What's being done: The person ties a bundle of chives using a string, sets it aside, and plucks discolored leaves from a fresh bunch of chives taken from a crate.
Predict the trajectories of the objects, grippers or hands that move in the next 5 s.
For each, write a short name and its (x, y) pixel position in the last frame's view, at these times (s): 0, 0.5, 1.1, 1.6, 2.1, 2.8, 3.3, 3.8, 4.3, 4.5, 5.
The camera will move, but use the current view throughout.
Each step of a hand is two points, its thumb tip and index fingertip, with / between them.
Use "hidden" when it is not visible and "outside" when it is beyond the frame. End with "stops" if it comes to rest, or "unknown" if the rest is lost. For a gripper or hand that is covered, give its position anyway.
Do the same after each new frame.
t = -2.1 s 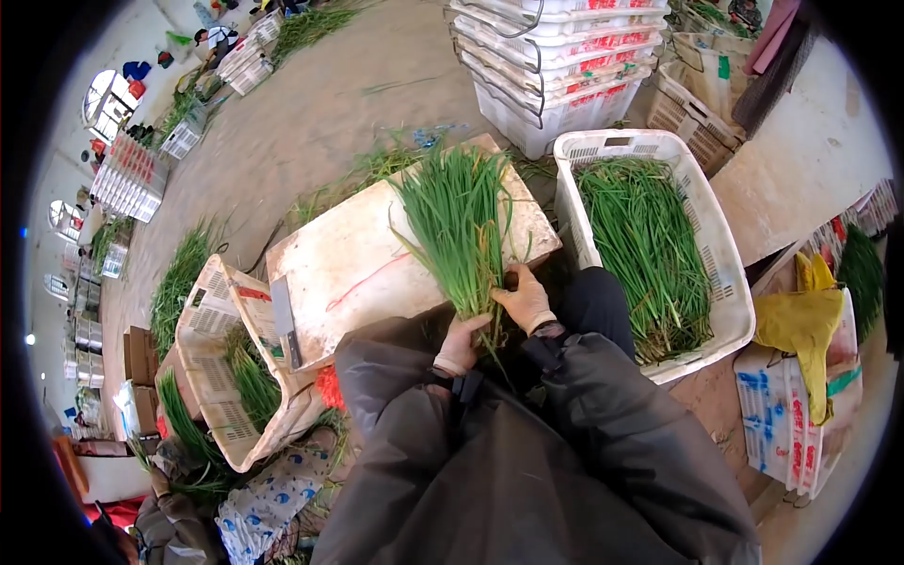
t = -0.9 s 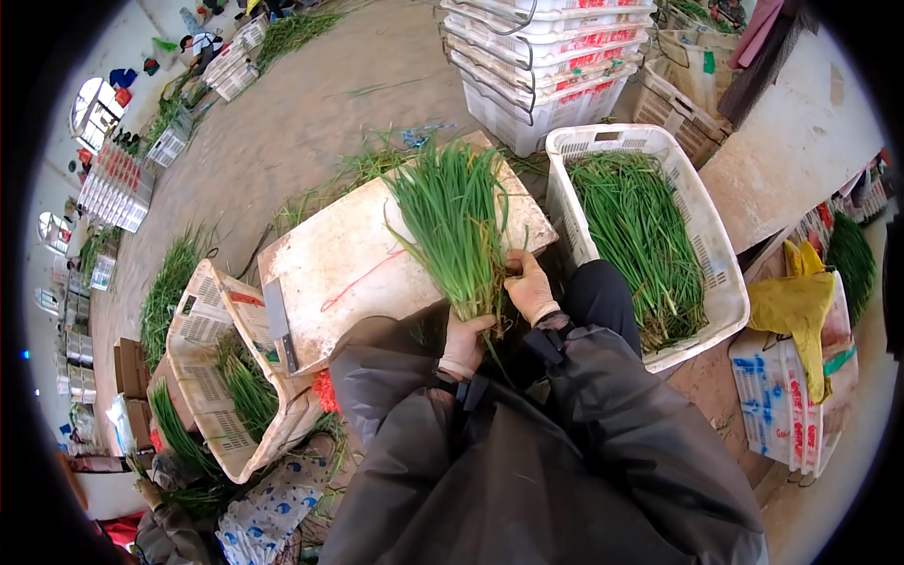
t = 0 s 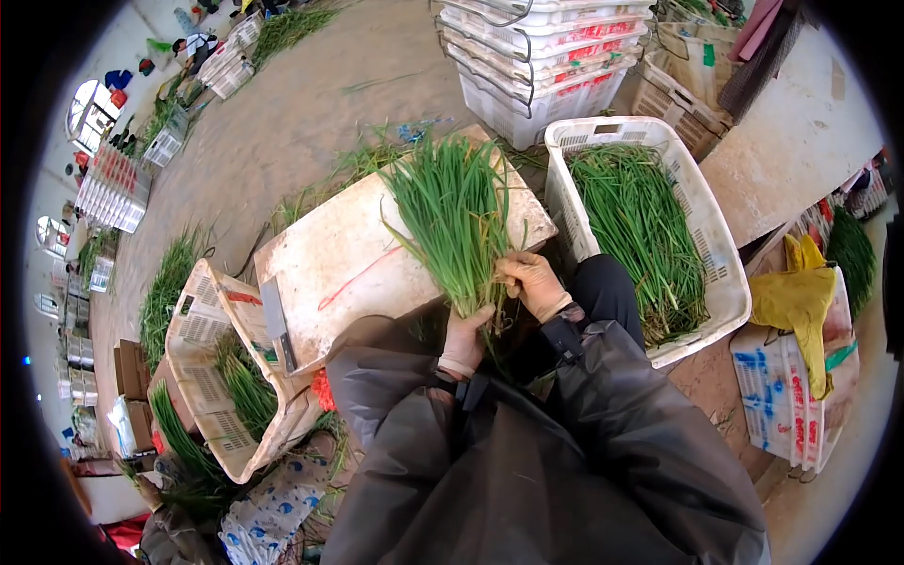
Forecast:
right hand: (500, 264)/(499, 267) (512, 248)/(518, 253) (504, 287)/(508, 280) (503, 283)/(506, 272) (500, 287)/(492, 268) (497, 271)/(496, 265) (492, 273)/(494, 267) (480, 300)/(477, 298) (513, 228)/(499, 219) (544, 172)/(520, 160) (497, 270)/(516, 261)

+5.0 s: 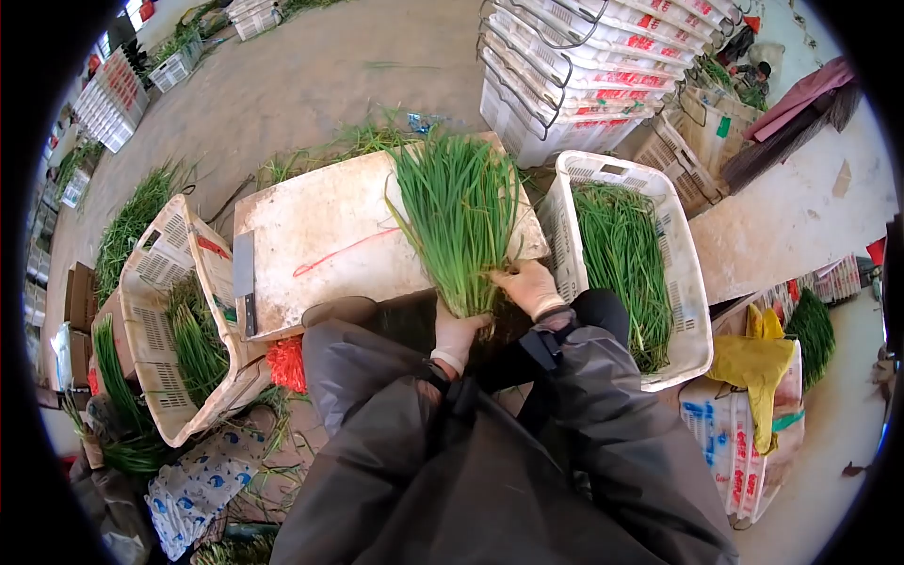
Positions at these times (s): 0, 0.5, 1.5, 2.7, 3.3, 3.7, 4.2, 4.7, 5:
left hand: (487, 315)/(462, 288) (485, 304)/(462, 282) (476, 305)/(465, 289) (466, 298)/(466, 288) (465, 302)/(464, 288) (448, 291)/(468, 284) (452, 293)/(462, 289) (467, 298)/(446, 279) (460, 299)/(440, 283)
right hand: (493, 277)/(511, 273) (474, 301)/(481, 297) (483, 252)/(487, 249) (463, 318)/(455, 302) (585, 237)/(584, 226) (563, 260)/(573, 254) (478, 285)/(495, 290) (458, 294)/(454, 278) (469, 291)/(461, 282)

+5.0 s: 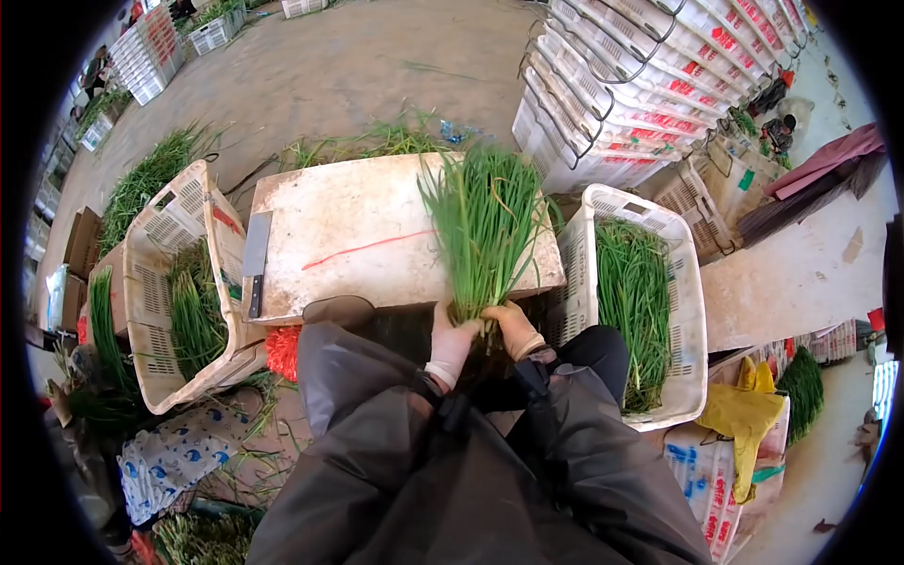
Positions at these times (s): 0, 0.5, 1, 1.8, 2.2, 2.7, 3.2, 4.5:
left hand: (474, 316)/(456, 297) (473, 316)/(475, 303) (481, 323)/(479, 303) (484, 328)/(472, 308) (482, 325)/(472, 307) (481, 326)/(472, 307) (482, 326)/(472, 305) (476, 318)/(479, 306)
right hand: (484, 310)/(477, 299) (476, 314)/(476, 312) (489, 312)/(492, 308) (505, 262)/(513, 267) (497, 279)/(496, 271) (486, 298)/(491, 292) (475, 313)/(484, 280) (552, 256)/(547, 245)

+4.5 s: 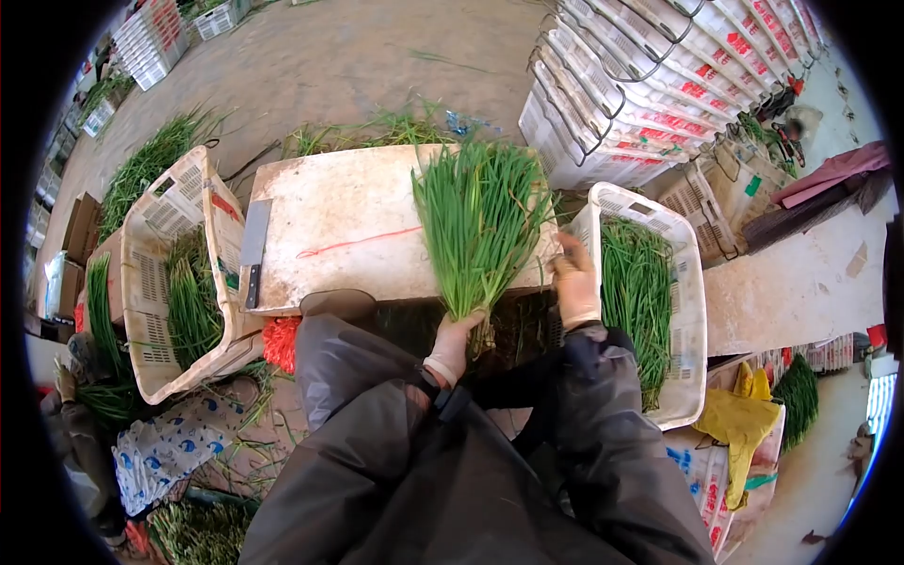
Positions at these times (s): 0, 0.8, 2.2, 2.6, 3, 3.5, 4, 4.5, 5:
bunch of green chives: (477, 230) (477, 232) (474, 232) (476, 232) (472, 237) (471, 235) (484, 235) (488, 233) (495, 236)
long yellowish chive stalk: hidden hidden (528, 225) (739, 165) (810, 293) hidden hidden hidden hidden
left hand: (478, 315)/(481, 303) (485, 321)/(480, 303) (487, 321)/(480, 302) (485, 320)/(480, 304) (469, 313)/(474, 304) (466, 312)/(474, 304) (484, 323)/(465, 303) (487, 326)/(476, 301) (496, 328)/(479, 297)
right hand: (558, 255)/(553, 244) (517, 266)/(523, 266) (549, 262)/(547, 265) (732, 271)/(729, 266) (804, 326)/(796, 320) (506, 337)/(517, 333) (478, 301)/(508, 279) (501, 305)/(529, 276) (489, 295)/(499, 291)

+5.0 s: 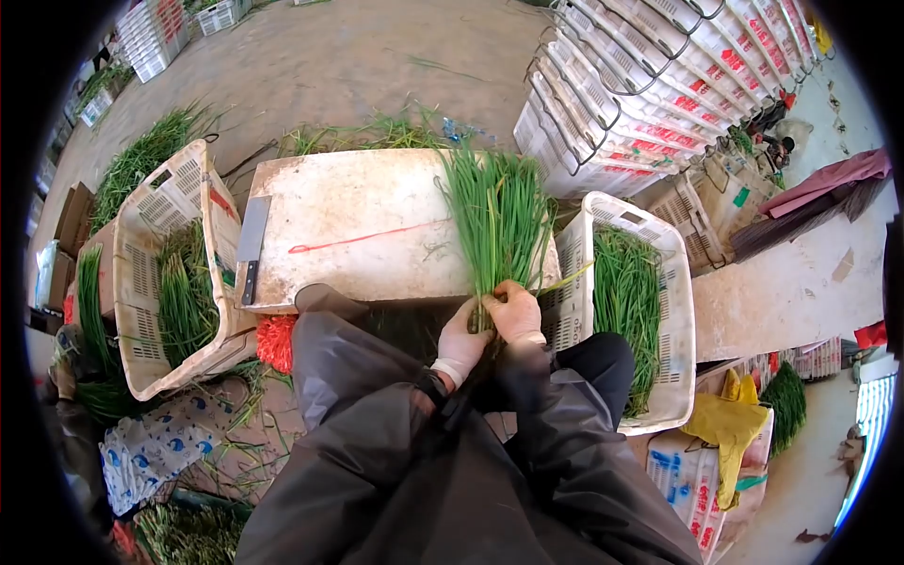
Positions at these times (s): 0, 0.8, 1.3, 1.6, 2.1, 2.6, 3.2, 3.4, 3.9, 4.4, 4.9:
bunch of green chives: (494, 239) (486, 240) (486, 242) (483, 242) (463, 240) (458, 237) (488, 240) (487, 215) (481, 191) (450, 264) (441, 269)
smaller bunch of green chives: hidden hidden hidden hidden (514, 237) (514, 237) (525, 233) (530, 231) (537, 236) (535, 255) (535, 255)
left hand: (494, 328)/(477, 298) (480, 308)/(467, 305) (473, 310)/(479, 307) (473, 313)/(476, 306) (483, 318)/(488, 304) (461, 318)/(464, 312) (476, 318)/(482, 310) (463, 311)/(470, 280) (443, 311)/(452, 281) (419, 341)/(426, 330) (412, 338)/(423, 343)
right hand: (487, 296)/(497, 293) (541, 297)/(566, 285) (519, 306)/(531, 296) (508, 307)/(525, 298) (504, 304)/(507, 295) (515, 302)/(526, 294) (503, 311)/(541, 294) (516, 308)/(540, 296) (532, 295)/(556, 280) (446, 337)/(422, 341) (450, 369)/(449, 367)

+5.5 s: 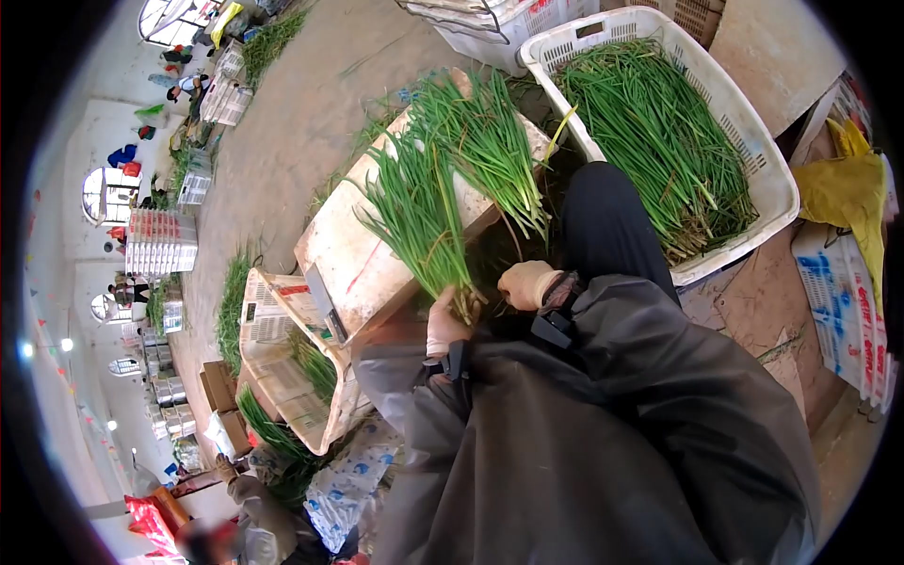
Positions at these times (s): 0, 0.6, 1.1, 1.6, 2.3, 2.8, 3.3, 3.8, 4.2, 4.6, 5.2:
left hand: (450, 286)/(458, 285) (463, 280)/(473, 274) (469, 279)/(476, 270) (469, 279)/(468, 270) (478, 290)/(479, 283) (482, 296)/(488, 292) (464, 289)/(476, 288) (440, 288)/(463, 291) (446, 289)/(471, 294) (459, 292)/(472, 289) (453, 293)/(473, 286)
right hand: (512, 300)/(507, 292) (474, 290)/(478, 284) (488, 272)/(496, 268) (490, 275)/(498, 270) (504, 256)/(503, 250) (482, 244)/(486, 240) (506, 192)/(507, 194) (502, 262)/(509, 250) (469, 270)/(473, 262) (474, 259)/(477, 254) (472, 266)/(486, 262)

